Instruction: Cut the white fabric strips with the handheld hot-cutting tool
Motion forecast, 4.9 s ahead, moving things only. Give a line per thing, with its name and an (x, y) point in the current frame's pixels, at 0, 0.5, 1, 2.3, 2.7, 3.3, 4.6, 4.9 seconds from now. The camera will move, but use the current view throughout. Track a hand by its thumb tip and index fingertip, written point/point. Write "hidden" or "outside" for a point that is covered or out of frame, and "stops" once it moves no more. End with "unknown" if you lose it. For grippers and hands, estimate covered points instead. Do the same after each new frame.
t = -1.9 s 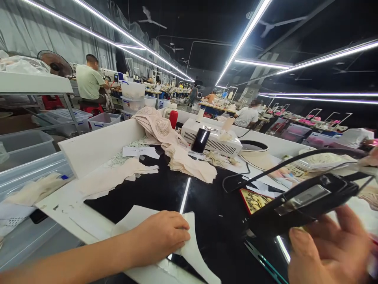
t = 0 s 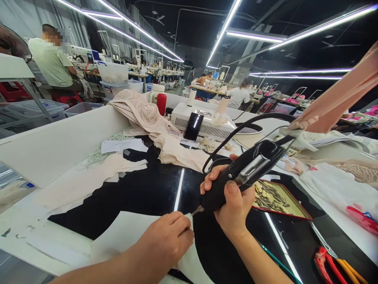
black handheld hot cutter: (243, 174) (242, 175) (244, 174) (244, 176) (238, 179) (268, 199) (292, 209) (287, 207)
white seamed fabric piece: (139, 235) (138, 236) (136, 236) (136, 236) (139, 234) (152, 221) (146, 221) (145, 221)
left hand: (183, 232)/(187, 243) (184, 234)/(187, 239) (184, 234)/(187, 241) (183, 232)/(188, 240) (187, 233)/(187, 240) (174, 216)/(183, 211) (199, 261)/(200, 244) (200, 261)/(201, 243)
right hand: (225, 177)/(230, 164) (224, 181)/(230, 166) (227, 178)/(235, 160) (220, 180)/(231, 162) (218, 181)/(227, 167) (244, 199)/(251, 179) (260, 214)/(264, 187) (253, 211)/(260, 188)

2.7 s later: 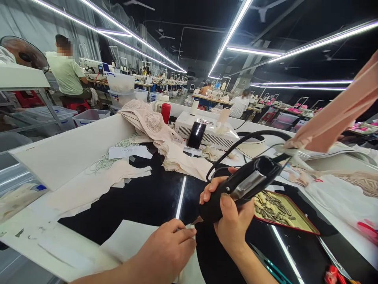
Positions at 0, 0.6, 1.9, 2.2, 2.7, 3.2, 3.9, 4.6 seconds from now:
black handheld hot cutter: (241, 188) (270, 209) (293, 218) (288, 217) (303, 231) (309, 234) (300, 229) (270, 213)
white seamed fabric piece: (142, 241) (156, 228) (149, 227) stops
left hand: (190, 242)/(190, 250) (178, 224)/(187, 218) (202, 273)/(204, 254) (203, 273)/(205, 254) (202, 271)/(206, 253) (202, 276)/(202, 261) (196, 269)/(195, 255) (198, 270)/(197, 253)
right hand: (221, 189)/(230, 176) (246, 208)/(253, 188) (262, 222)/(266, 197) (255, 219)/(262, 197) (265, 232)/(272, 205) (271, 241)/(275, 209) (270, 229)/(273, 204) (240, 213)/(250, 192)

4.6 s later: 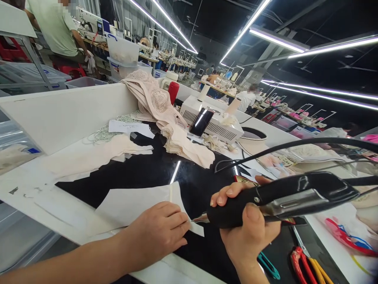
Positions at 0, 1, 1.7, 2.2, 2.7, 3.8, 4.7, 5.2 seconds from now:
black handheld hot cutter: (279, 200) (290, 211) (302, 218) (291, 195) (279, 191) (301, 203) (270, 184) (258, 179)
white seamed fabric piece: (148, 202) (148, 202) (151, 200) (168, 207) (150, 202) (170, 207) (162, 232) (157, 231)
left hand: (188, 240)/(189, 227) (188, 239)/(189, 227) (186, 231)/(189, 223) (162, 214)/(171, 216) (186, 226)/(194, 222) (162, 203)/(175, 208) (179, 227)/(187, 207) (170, 225)/(180, 209)
right hand: (247, 197)/(259, 180) (254, 210)/(262, 190) (265, 214)/(275, 192) (262, 189)/(271, 176) (251, 190)/(260, 174) (269, 199)/(274, 181) (246, 183)/(249, 178) (234, 178)/(236, 176)

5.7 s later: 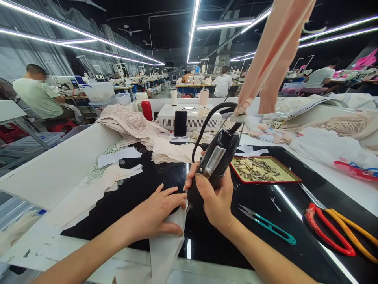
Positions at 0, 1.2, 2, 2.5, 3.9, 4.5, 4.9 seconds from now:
black handheld hot cutter: (214, 164) (216, 178) (217, 174) (223, 176) (197, 159) (202, 161) (212, 162)
white seamed fabric piece: (167, 248) (165, 251) (172, 228) (160, 238) (168, 243) stops
left hand: (179, 235)/(183, 215) (182, 237)/(191, 207) (166, 233)/(176, 234) (158, 212)/(172, 213) (166, 216)/(179, 214) stops
right hand: (193, 172)/(201, 168) (193, 190)/(200, 172) (197, 181)/(203, 167) (201, 187)/(208, 166) (179, 166)/(190, 152) (183, 173)/(192, 154) (190, 173)/(200, 156)

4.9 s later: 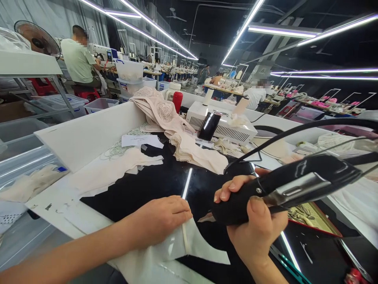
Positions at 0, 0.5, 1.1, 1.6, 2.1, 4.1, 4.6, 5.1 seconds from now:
black handheld hot cutter: (282, 188) (272, 189) (270, 190) (278, 196) (328, 237) hidden (328, 198) (328, 198)
white seamed fabric piece: (174, 246) (185, 245) (185, 246) (186, 245) (167, 226) hidden (210, 162) (201, 153)
left hand: (180, 218)/(193, 219) (182, 227)/(192, 232) (184, 229)/(192, 234) (181, 228)/(191, 235) (195, 248)/(203, 253) (198, 220)/(193, 217) (196, 137)/(198, 135) unknown
right hand: (246, 190)/(256, 173) (244, 194)/(252, 174) (241, 196)/(250, 178) (255, 207)/(262, 186) (296, 244)/(299, 213) unknown

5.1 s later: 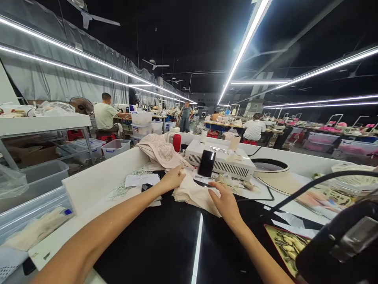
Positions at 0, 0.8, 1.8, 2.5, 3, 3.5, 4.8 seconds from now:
black handheld hot cutter: (346, 246) hidden hidden hidden hidden hidden (355, 254)
white seamed fabric piece: (196, 192) (196, 202) (196, 202) (196, 202) (196, 202) (196, 202) hidden
white seamed fabric piece: (114, 212) (115, 214) (120, 271) outside outside (181, 275) outside
right hand: (207, 186)/(207, 184) (183, 240)/(178, 239) (156, 243)/(155, 240) (146, 283)/outside unknown

